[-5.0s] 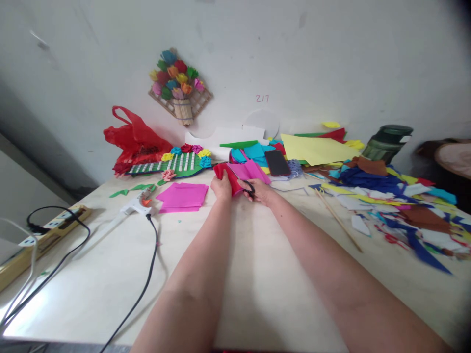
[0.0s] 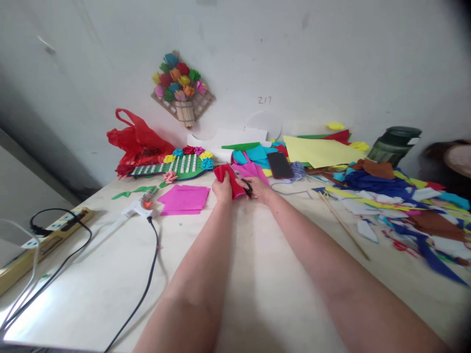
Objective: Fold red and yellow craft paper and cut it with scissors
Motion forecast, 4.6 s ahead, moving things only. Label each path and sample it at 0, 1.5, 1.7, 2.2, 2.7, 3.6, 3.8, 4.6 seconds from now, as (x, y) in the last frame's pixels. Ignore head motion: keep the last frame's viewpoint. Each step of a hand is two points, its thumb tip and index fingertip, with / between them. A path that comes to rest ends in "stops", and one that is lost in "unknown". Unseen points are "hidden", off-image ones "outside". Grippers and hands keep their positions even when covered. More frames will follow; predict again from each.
left hand: (227, 172)/(227, 174) (235, 168)/(235, 172) (235, 167)/(235, 172) (234, 167)/(235, 171) (234, 167)/(235, 172) (238, 169)/(239, 175) (237, 170)/(238, 174) (236, 171)/(233, 170)
right hand: (235, 181)/(237, 185) (241, 172)/(245, 184) stops

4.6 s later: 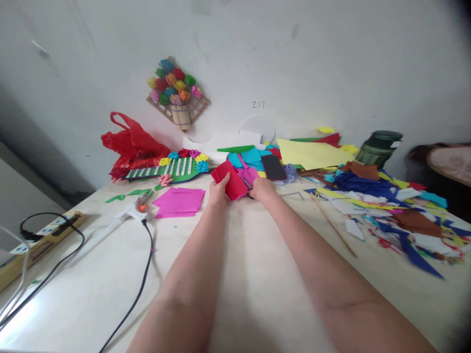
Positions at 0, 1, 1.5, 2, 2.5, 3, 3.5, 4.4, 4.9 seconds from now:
red craft paper: (230, 180) (236, 176) (238, 176) (239, 178) (239, 181) stops

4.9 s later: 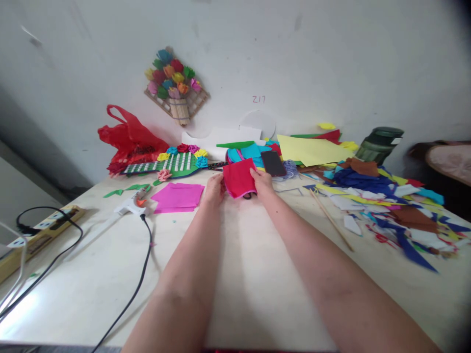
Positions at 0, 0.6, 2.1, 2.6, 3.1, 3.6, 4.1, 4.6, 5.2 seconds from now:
pink paper square: (237, 198) (231, 193) (227, 172) (232, 193) (209, 193) (188, 194) (181, 200) stops
left hand: (227, 175)/(228, 175) (229, 178)/(225, 166) (232, 181)/(232, 177) (229, 177)/(229, 174) unknown
right hand: (250, 167)/(248, 173) (253, 167)/(249, 174) (246, 172)/(246, 169) (245, 174)/(252, 183) (248, 170)/(249, 171) (245, 173)/(247, 174) (245, 174)/(246, 175) (251, 172)/(250, 172) (252, 177)/(254, 188)

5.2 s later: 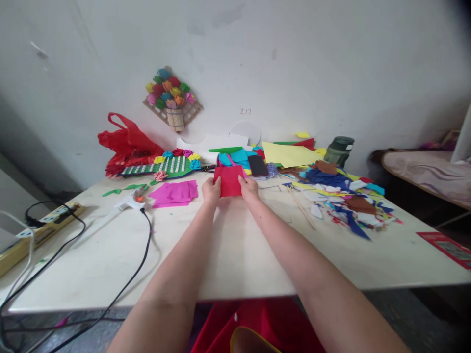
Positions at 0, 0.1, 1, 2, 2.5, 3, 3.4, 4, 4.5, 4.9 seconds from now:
red craft paper: (230, 180) (230, 182) (225, 183) (212, 178) (216, 182) (216, 181) (212, 179) (212, 180) (212, 181) (219, 183)
black-handled scissors: hidden hidden hidden (233, 184) (233, 182) (252, 172) (262, 178) (276, 187) stops
folded pink paper piece: hidden hidden (236, 173) (236, 173) (236, 173) (236, 173) (236, 173) (229, 173) (233, 162) (236, 156)
left hand: (220, 178)/(219, 184) (220, 178)/(219, 185) (215, 178)/(216, 184) (197, 174)/(200, 180) (203, 176)/(205, 183) (203, 176)/(203, 185) (198, 175)/(201, 183) (198, 177)/(199, 187) (199, 176)/(200, 186) (206, 177)/(205, 186)
right hand: (239, 176)/(240, 185) (239, 176)/(242, 187) (234, 178)/(240, 187) (234, 187)/(237, 184) (236, 189)/(234, 182) (254, 178)/(255, 175) (272, 189)/(273, 185) (235, 185)/(239, 180) (243, 173)/(243, 174) (245, 168)/(243, 169)

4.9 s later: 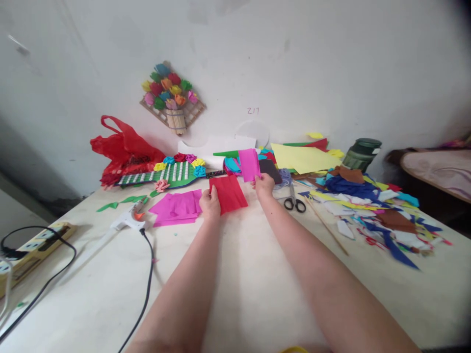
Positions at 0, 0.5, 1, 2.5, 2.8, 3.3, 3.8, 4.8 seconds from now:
folded pink paper piece: (249, 165) (236, 161) hidden (229, 163) stops
black smartphone: (270, 171) (270, 171) (270, 171) (267, 168) (269, 167) (279, 168) (281, 170) (287, 172)
folded bright yellow paper: (258, 178) (258, 178) (258, 178) (258, 178) (258, 178) (258, 178) (258, 178) (254, 166)
right hand: (256, 175)/(254, 176) (243, 171)/(242, 171) unknown

